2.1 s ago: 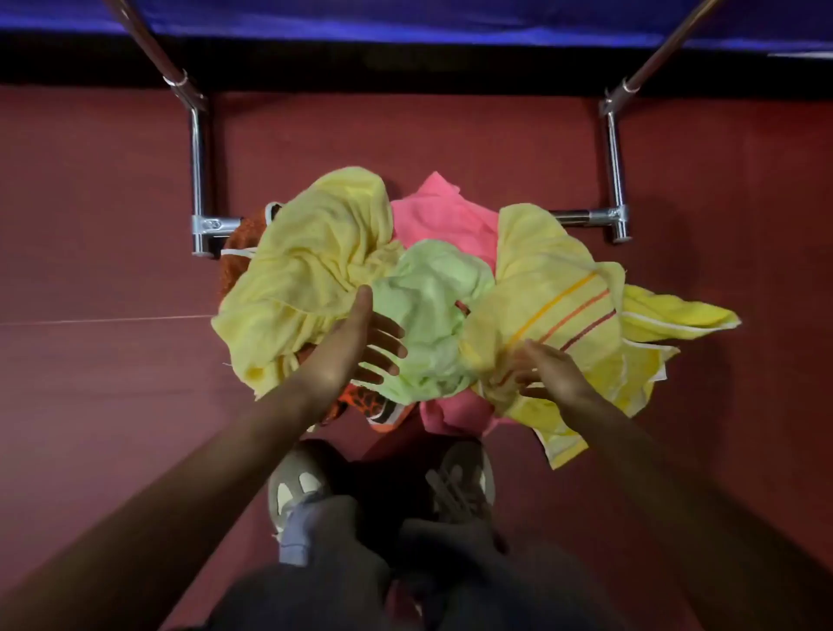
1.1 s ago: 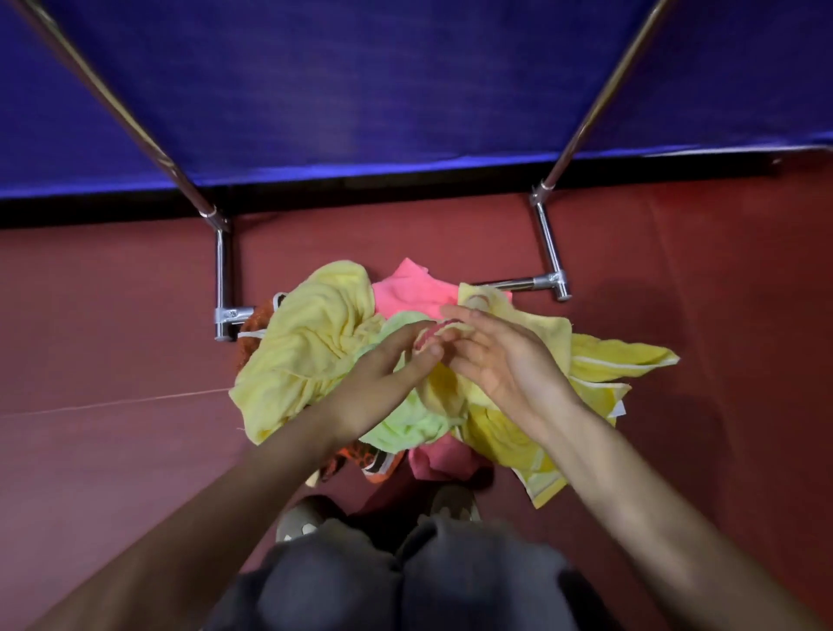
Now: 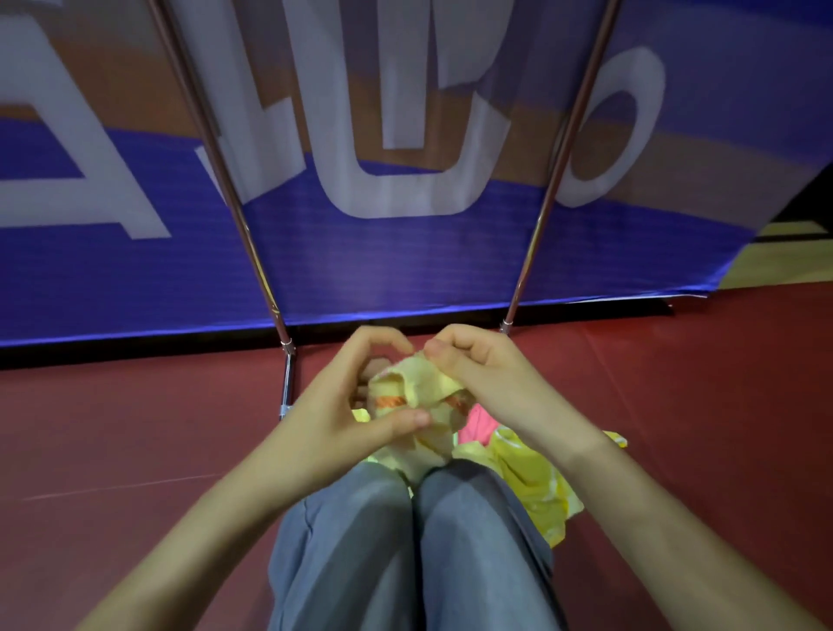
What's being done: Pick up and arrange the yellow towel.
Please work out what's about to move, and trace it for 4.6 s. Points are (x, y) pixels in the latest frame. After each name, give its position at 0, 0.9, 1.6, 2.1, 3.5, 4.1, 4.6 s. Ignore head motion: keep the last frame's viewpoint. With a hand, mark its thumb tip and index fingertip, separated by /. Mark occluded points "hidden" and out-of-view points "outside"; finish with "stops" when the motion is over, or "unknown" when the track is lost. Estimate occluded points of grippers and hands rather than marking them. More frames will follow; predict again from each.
pale yellow towel with red and orange stripes: (416, 410) (425, 515) (309, 573) (292, 534) (422, 532) (378, 548) (391, 542)
left hand: (437, 419)/(421, 363) (459, 386)/(393, 412) (141, 107)/(222, 224) unknown
right hand: (413, 341)/(420, 367) (420, 435)/(415, 436) (416, 452)/(411, 469) (337, 461)/(318, 443) (414, 389)/(394, 407) (405, 490)/(393, 472) (462, 433)/(458, 458)

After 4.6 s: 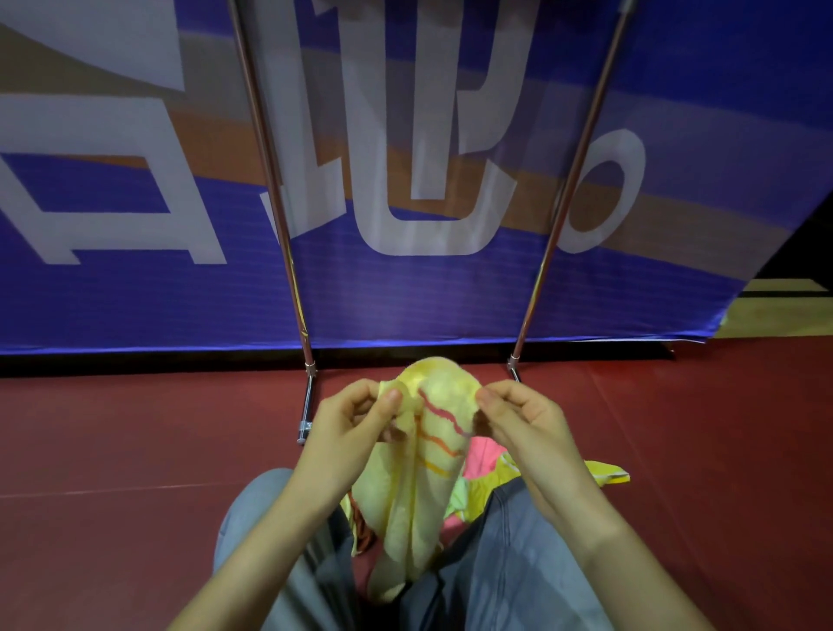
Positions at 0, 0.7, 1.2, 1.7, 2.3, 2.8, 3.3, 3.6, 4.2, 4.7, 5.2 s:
pale yellow towel with red and orange stripes: (416, 468) (408, 501) (402, 501) (406, 502) (409, 478) (440, 368) (428, 389) (413, 452) (399, 467) (414, 474) (415, 486)
left hand: (396, 389)/(405, 410) (429, 396)/(452, 409) (417, 401)/(430, 414) (415, 409)/(418, 433) (376, 385)/(375, 412) (327, 195)/(357, 219) (346, 247)/(376, 263) (400, 308)/(424, 317) (404, 353)/(422, 359) (393, 327)/(403, 351) (429, 344)/(429, 361)
right hand: (471, 392)/(468, 405) (428, 389)/(425, 417) (422, 412)/(415, 414) (440, 431)/(437, 423) (490, 442)/(506, 448) (521, 221)/(545, 217) (502, 259)/(529, 257) (432, 329)/(446, 322) (431, 370)/(433, 347) (433, 352)/(434, 367) (410, 370)/(412, 389)

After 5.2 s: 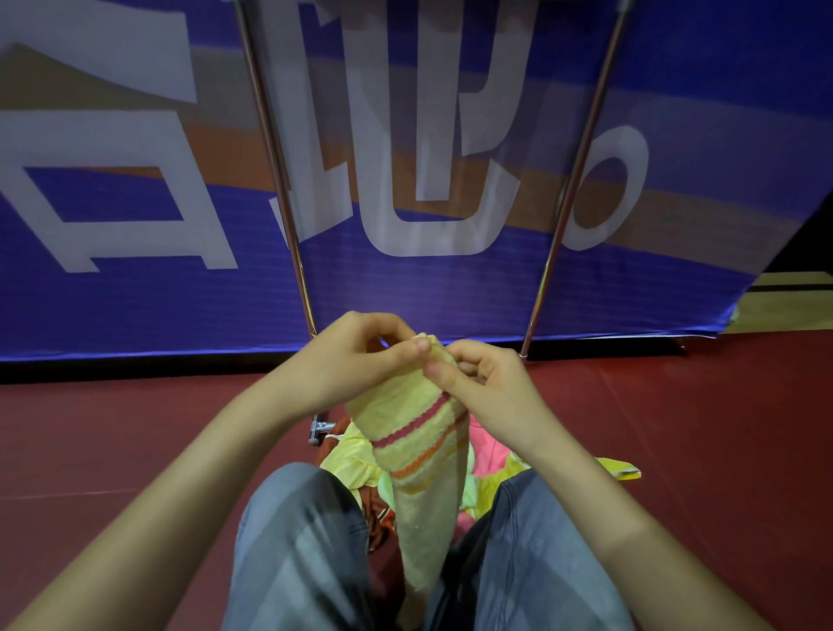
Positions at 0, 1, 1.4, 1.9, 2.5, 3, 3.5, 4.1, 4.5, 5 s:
pale yellow towel with red and orange stripes: (423, 468) (444, 447) (424, 425) (445, 398) (426, 395) (448, 411) (436, 313) (389, 196) (333, 130) (336, 104)
left hand: (434, 334)/(435, 351) (434, 331)/(435, 362) (438, 281)/(415, 333) (350, 314)/(344, 350) (446, 264)/(425, 306) (449, 259)/(478, 305) (436, 136)/(464, 167) (361, 27)/(385, 60) outside outside
right hand: (416, 359)/(419, 376) (423, 374)/(434, 391) (458, 376)/(435, 419) (504, 340)/(450, 369) (474, 350)/(427, 385) (439, 280)/(392, 311) (493, 157)/(430, 200) (370, 51)/(356, 113) outside outside

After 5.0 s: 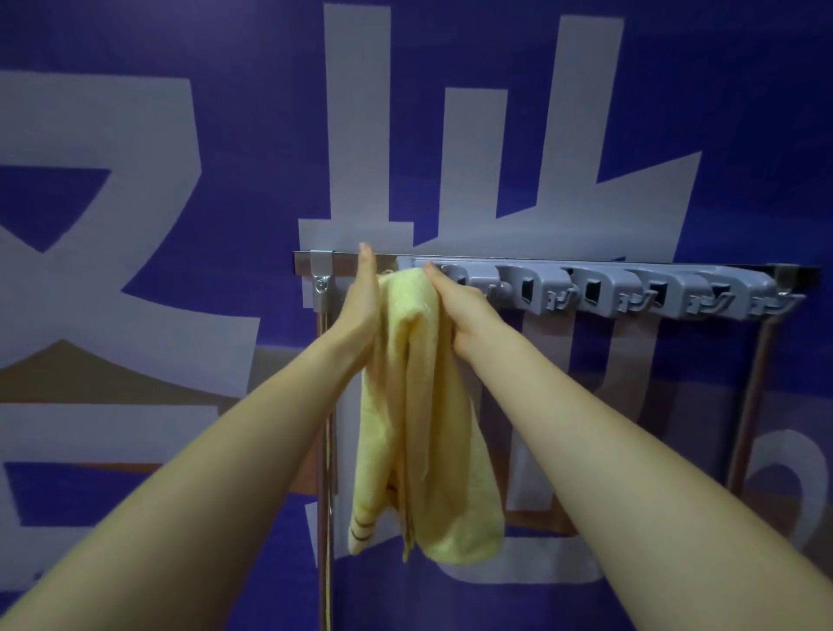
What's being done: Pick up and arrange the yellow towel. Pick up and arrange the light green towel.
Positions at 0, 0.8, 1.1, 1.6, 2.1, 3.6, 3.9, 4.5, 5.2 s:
pale yellow towel with red and orange stripes: (419, 416) (435, 455) outside stops
left hand: (373, 247)/(424, 291) (428, 449)/(422, 431) outside outside outside outside outside outside unknown
right hand: (415, 259)/(414, 285) (438, 468)/(417, 443) outside outside outside outside outside outside unknown

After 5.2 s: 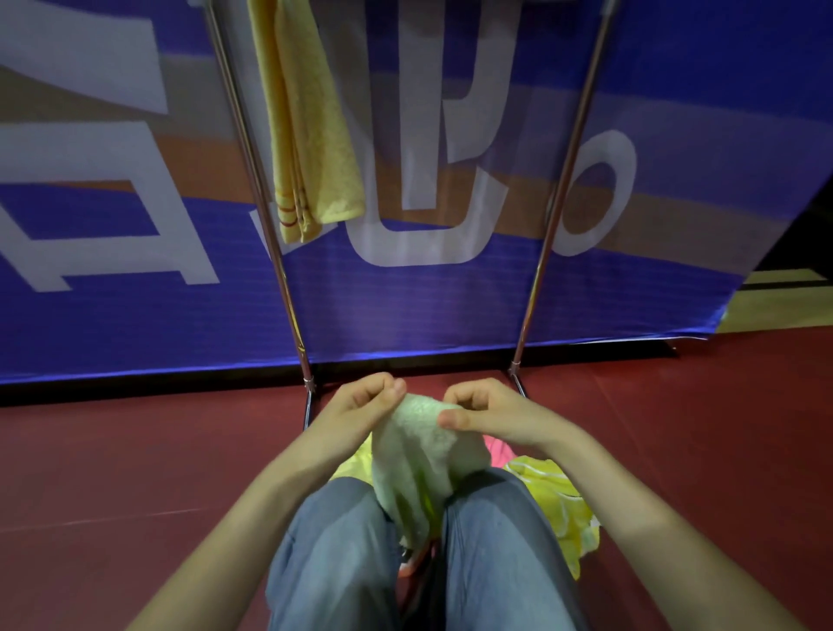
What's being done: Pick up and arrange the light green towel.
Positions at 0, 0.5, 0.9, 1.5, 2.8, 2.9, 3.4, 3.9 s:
light green towel: (423, 458) (419, 469) (426, 451) (427, 467) (426, 479) (427, 482) (434, 456) (420, 474)
left hand: (407, 377)/(391, 407) (389, 382)/(365, 414) (348, 375)/(357, 403) (419, 376)/(430, 403) (438, 359)/(437, 384) (442, 365)/(441, 385) (405, 401)/(390, 431) (393, 411)/(358, 429)
right hand: (428, 417)/(443, 422) (450, 446)/(486, 428) (479, 416)/(500, 406) (443, 430)/(443, 429) (437, 332)/(431, 360) (427, 336)/(424, 362) (478, 293)/(474, 320) (476, 391)/(469, 388)

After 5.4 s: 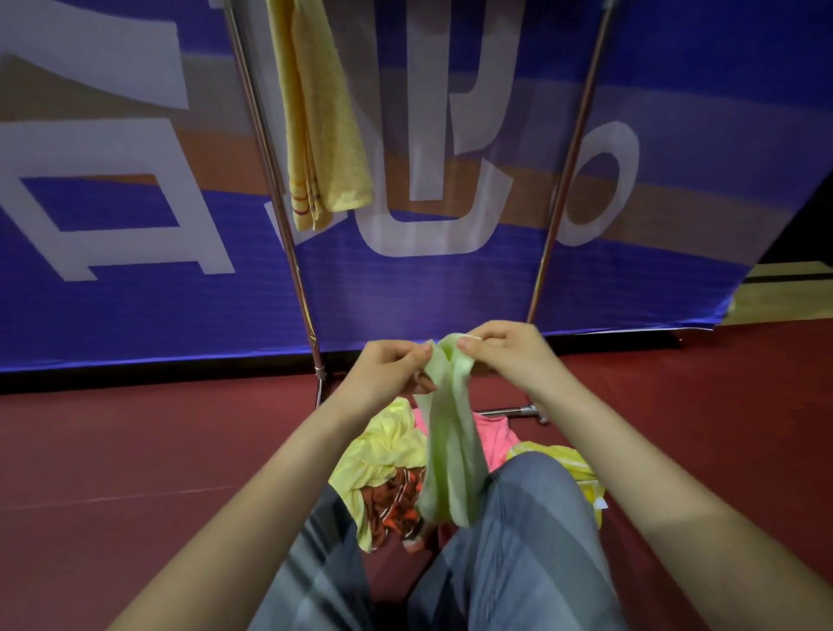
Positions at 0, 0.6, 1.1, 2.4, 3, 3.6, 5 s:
light green towel: (450, 436) (421, 462) (435, 463) (433, 410) (428, 370) (432, 432) (422, 463)
left hand: (431, 342)/(438, 370) (421, 378)/(427, 380) (425, 377)/(438, 385) (360, 323)/(361, 335) (343, 258)/(347, 271) (379, 322)/(391, 340) (435, 390)/(427, 363)
right hand: (455, 345)/(459, 349) (434, 391)/(412, 366) (428, 396)/(430, 375) (508, 317)/(520, 319) (505, 242)/(517, 240) (474, 316)/(486, 315) (434, 398)/(428, 395)

